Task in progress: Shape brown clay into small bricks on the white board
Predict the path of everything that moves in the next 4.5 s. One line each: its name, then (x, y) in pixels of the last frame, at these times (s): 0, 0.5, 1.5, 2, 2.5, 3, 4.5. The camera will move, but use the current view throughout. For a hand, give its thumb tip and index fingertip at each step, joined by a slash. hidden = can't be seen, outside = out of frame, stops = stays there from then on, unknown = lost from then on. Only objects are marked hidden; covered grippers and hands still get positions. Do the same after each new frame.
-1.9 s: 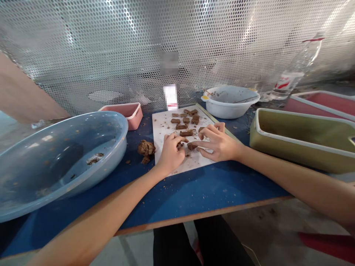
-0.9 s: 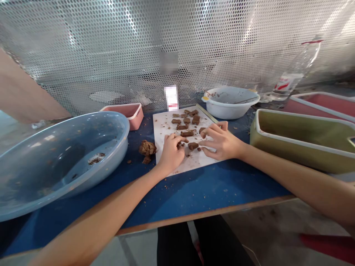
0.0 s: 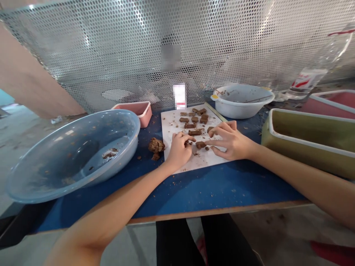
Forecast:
left hand: (186, 145)/(196, 143) (185, 146)/(195, 142) (197, 147)/(197, 140) (204, 150)/(199, 141) (204, 149)/(199, 142) (204, 150)/(199, 142) (206, 153)/(198, 131)
right hand: (211, 146)/(203, 144) (210, 147)/(201, 144) (210, 147)/(199, 141) (209, 147)/(199, 143) (210, 146)/(205, 144) (212, 147)/(204, 143) (212, 144)/(213, 146)

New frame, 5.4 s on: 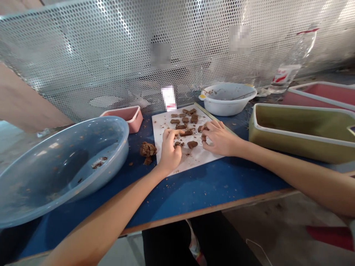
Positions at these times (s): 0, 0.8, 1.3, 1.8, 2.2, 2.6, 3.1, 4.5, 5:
left hand: (176, 149)/(184, 135) (175, 148)/(183, 136) (175, 146)/(180, 132) (175, 146)/(181, 132) (175, 146)/(182, 134) (175, 146)/(182, 134) (194, 149)/(189, 136) (199, 155)/(192, 136) (200, 156)/(192, 136)
right hand: (202, 142)/(204, 142) (203, 135)/(199, 137) (201, 137)/(201, 141) (199, 139)/(198, 139) (201, 137)/(209, 145) (200, 140)/(202, 144) (201, 138)/(203, 143) (201, 140)/(196, 138) (199, 145)/(200, 143)

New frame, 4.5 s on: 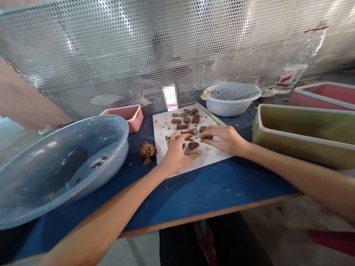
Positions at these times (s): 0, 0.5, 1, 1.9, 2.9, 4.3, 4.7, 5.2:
right hand: (203, 141)/(198, 139) (201, 146)/(202, 144) (203, 146)/(201, 145) (203, 151)/(199, 146) (202, 148)/(199, 144) (202, 149)/(200, 149) stops

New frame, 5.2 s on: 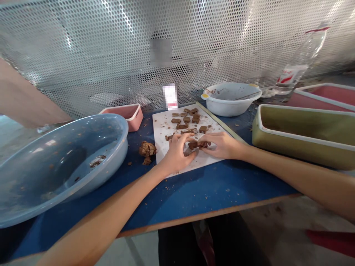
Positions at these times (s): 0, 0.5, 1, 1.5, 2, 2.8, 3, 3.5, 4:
left hand: (196, 153)/(195, 135) (199, 146)/(198, 143) (199, 146)/(199, 148) (199, 145)/(196, 148) (193, 140)/(192, 150) (203, 152)/(198, 149) (196, 145)/(198, 143) (185, 139)/(191, 140) (184, 142)/(190, 139)
right hand: (202, 148)/(200, 147) (202, 147)/(198, 144) (202, 148)/(198, 147) (202, 147)/(199, 146) (205, 136)/(209, 140) (204, 150)/(197, 150) (203, 148)/(200, 146) (202, 143)/(201, 143) (201, 144)/(202, 144)

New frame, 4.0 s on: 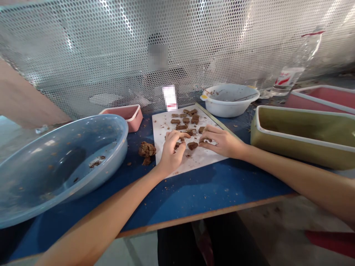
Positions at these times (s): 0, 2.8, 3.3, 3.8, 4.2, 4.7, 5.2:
left hand: (183, 142)/(189, 140) (195, 152)/(191, 139) (194, 150)/(191, 139) stops
right hand: (200, 144)/(201, 145) (253, 107)/(249, 108) (201, 148)/(190, 147) (200, 150)/(190, 146) (199, 151)/(190, 147) stops

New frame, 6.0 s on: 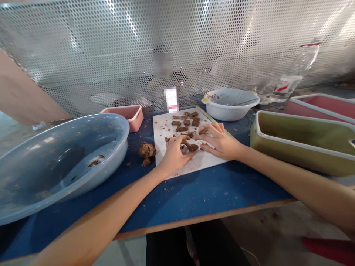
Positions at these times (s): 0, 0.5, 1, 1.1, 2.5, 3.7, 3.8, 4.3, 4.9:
left hand: (195, 152)/(192, 140) (195, 153)/(191, 141) (197, 156)/(193, 140) (198, 156)/(193, 140) (197, 155)/(195, 140) (188, 154)/(193, 140) (183, 154)/(191, 140) (179, 150)/(186, 138) (179, 149)/(186, 139)
right hand: (201, 146)/(192, 139) (202, 144)/(197, 138) (202, 147)/(203, 146) (202, 146)/(203, 145) (201, 151)/(198, 147) (203, 147)/(198, 142) (203, 145)/(197, 140) (255, 107)/(256, 109) (268, 124)/(279, 128)

